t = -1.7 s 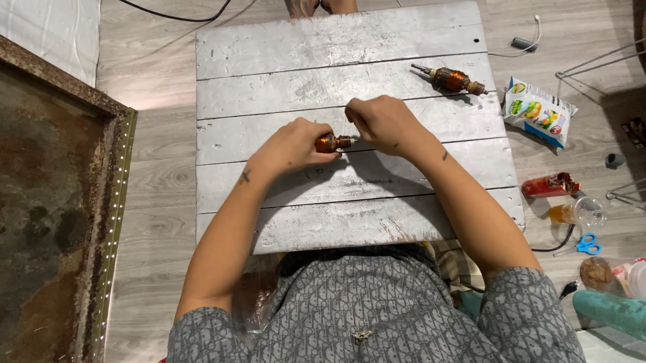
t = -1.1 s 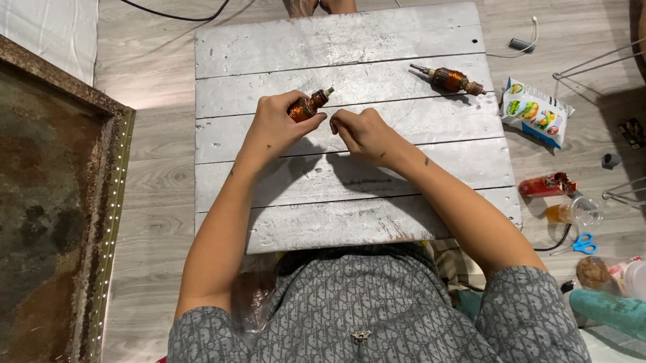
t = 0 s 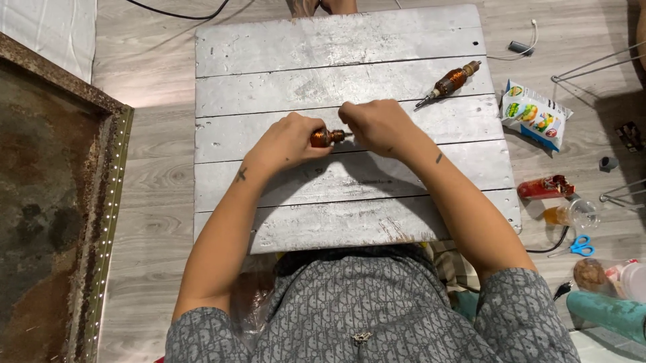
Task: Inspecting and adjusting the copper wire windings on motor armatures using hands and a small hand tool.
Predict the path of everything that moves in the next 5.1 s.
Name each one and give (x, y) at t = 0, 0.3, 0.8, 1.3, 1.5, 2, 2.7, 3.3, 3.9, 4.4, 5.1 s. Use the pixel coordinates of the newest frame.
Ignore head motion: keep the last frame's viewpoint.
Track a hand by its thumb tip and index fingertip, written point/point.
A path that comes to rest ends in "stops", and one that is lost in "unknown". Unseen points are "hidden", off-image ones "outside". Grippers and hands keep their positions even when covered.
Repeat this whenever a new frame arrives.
slim copper-wound motor armature: (320, 138) (304, 109) (308, 120) (313, 139) (304, 120) (314, 138) (313, 143) (310, 148) (299, 123) (307, 130) (316, 138)
left hand: (328, 152)/(319, 138) (321, 118)/(308, 109) (322, 130)/(313, 126) (323, 153)/(318, 147) (316, 132)/(309, 127) (332, 157)/(322, 152) (327, 162)/(315, 159) (329, 168)/(322, 161) (321, 136)/(318, 130) (319, 145)/(310, 140) (328, 153)/(320, 145)
right hand: (350, 117)/(348, 120) (342, 125)/(337, 124) (339, 131)/(339, 133) (346, 115)/(342, 120) (341, 129)/(336, 132) (347, 112)/(342, 118) (345, 119)/(338, 124) (352, 109)/(346, 113) (339, 121)/(333, 125) (345, 142)/(335, 144) (350, 139)/(337, 137)

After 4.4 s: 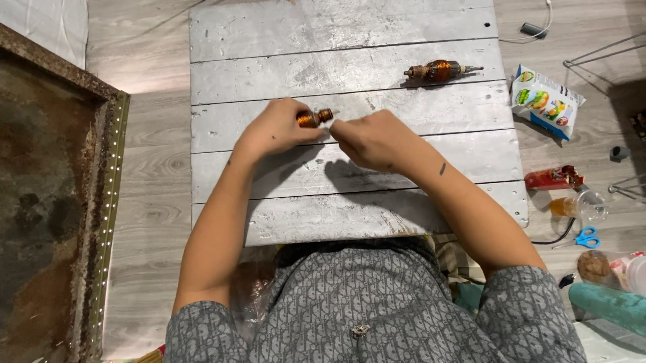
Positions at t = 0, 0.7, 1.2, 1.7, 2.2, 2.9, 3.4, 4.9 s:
slim copper-wound motor armature: (305, 119) (315, 128) (315, 149) (296, 115) stops
left hand: (318, 135)/(308, 130) (327, 143)/(318, 136) (327, 171)/(323, 162) (312, 134)/(306, 126) stops
right hand: (344, 132)/(334, 134) (349, 130)/(336, 128) (355, 111)/(349, 112) (342, 132)/(335, 137) (335, 142)/(333, 141) (338, 133)/(334, 138) (348, 121)/(340, 125) (340, 120)/(332, 125)

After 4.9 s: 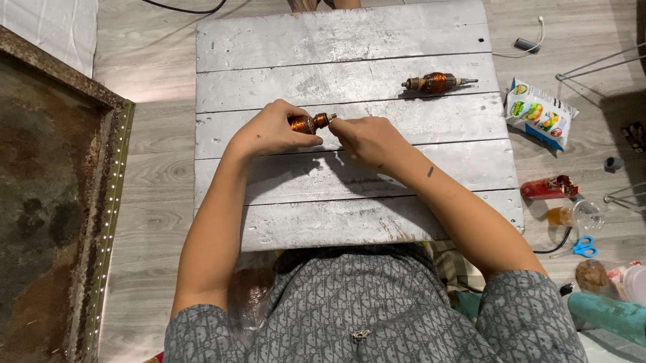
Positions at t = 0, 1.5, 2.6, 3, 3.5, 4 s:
slim copper-wound motor armature: (301, 124) (310, 143) (308, 117) (310, 129) (313, 139) (310, 145)
left hand: (313, 143)/(310, 137) (323, 162)/(322, 151) (320, 136)/(319, 121) (320, 145)/(316, 135) (319, 157)/(319, 148) (317, 162)/(317, 153)
right hand: (342, 129)/(334, 133) (349, 120)/(346, 124) (346, 127)/(342, 132) (344, 131)/(339, 135) (342, 131)/(338, 137) (347, 124)/(343, 128)

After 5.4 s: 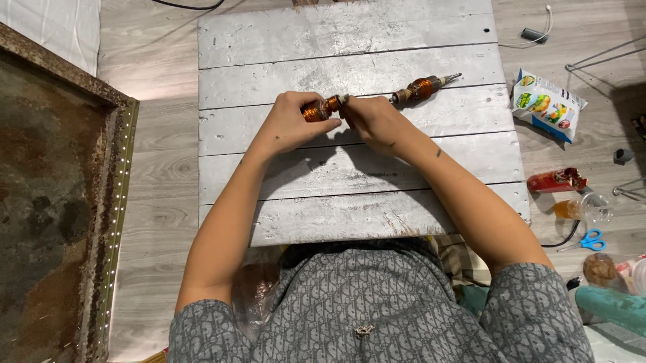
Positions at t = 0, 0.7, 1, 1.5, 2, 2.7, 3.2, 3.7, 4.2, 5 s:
slim copper-wound motor armature: (314, 112) (323, 123) (314, 103) (295, 86) (304, 100) (304, 103) (309, 105) (306, 97) (313, 103) (313, 101)
thick copper-wound motor armature: (422, 89) (422, 89) (416, 88) (415, 69) (399, 59) (403, 67) (402, 70) (388, 81) (375, 91) (367, 110)
left hand: (333, 124)/(327, 115) (351, 128)/(334, 133) (337, 102)/(331, 118) (299, 69)/(306, 90) (330, 98)/(331, 106) (328, 102)/(327, 108) (336, 107)/(329, 116) (323, 88)/(323, 109) (333, 98)/(331, 117) (334, 94)/(340, 108)
right hand: (347, 105)/(347, 120) (363, 108)/(366, 96) (406, 111)/(404, 78) (419, 62)/(409, 30) (400, 55)/(393, 35) (408, 61)/(406, 27) (411, 65)/(410, 34) (372, 84)/(381, 64) (364, 92)/(364, 81) (357, 114)/(358, 94)

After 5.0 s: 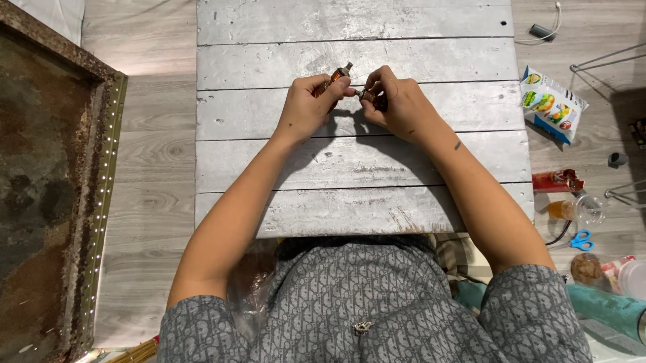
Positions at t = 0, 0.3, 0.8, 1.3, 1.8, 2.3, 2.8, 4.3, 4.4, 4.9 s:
slim copper-wound motor armature: (324, 88) (328, 93) (328, 95) (330, 96) (329, 95) (320, 84) (294, 68) (77, 72) (125, 70) (297, 76)
thick copper-wound motor armature: (381, 101) (379, 101) (373, 105) (374, 104) (370, 104) (396, 107) (385, 109) (521, 62) (486, 61) (459, 75)
left hand: (347, 81)/(351, 97) (358, 88)/(342, 108) (357, 91)/(342, 110) (361, 95)/(342, 113) (355, 95)/(335, 115) (345, 77)/(335, 102) (322, 62)/(314, 86) (22, 38)/(80, 64) (91, 25)/(120, 52) (335, 76)/(321, 95)
right hand: (366, 104)/(370, 83) (361, 102)/(368, 86) (359, 117)/(367, 89) (362, 109)/(369, 88) (357, 110)/(362, 95) (386, 128)/(386, 100) (373, 120)/(386, 106) (509, 80)/(520, 49) (483, 79)/(484, 53) (363, 100)/(356, 45)

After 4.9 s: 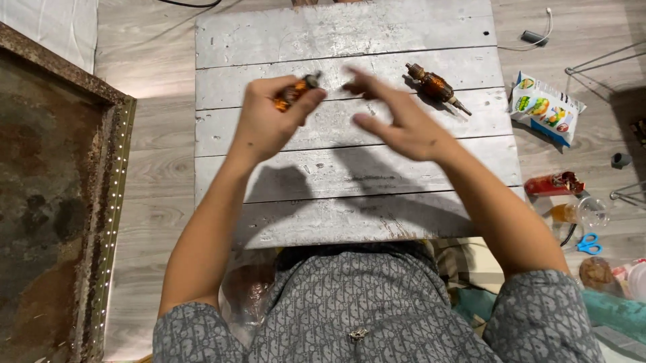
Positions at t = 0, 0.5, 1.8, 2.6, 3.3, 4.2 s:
slim copper-wound motor armature: (289, 96) (331, 150) (337, 158) (332, 140) (318, 114) (327, 144)
left hand: (323, 94)/(312, 111) (366, 168)/(342, 165) (334, 167)/(333, 167) (326, 152)/(323, 153) (313, 132)/(312, 131) (319, 157)/(319, 148)
right hand: (350, 115)/(342, 66) (361, 124)/(357, 132) (366, 124)/(353, 132) (357, 139)/(352, 148) (349, 147)/(340, 156) (355, 124)/(341, 128)

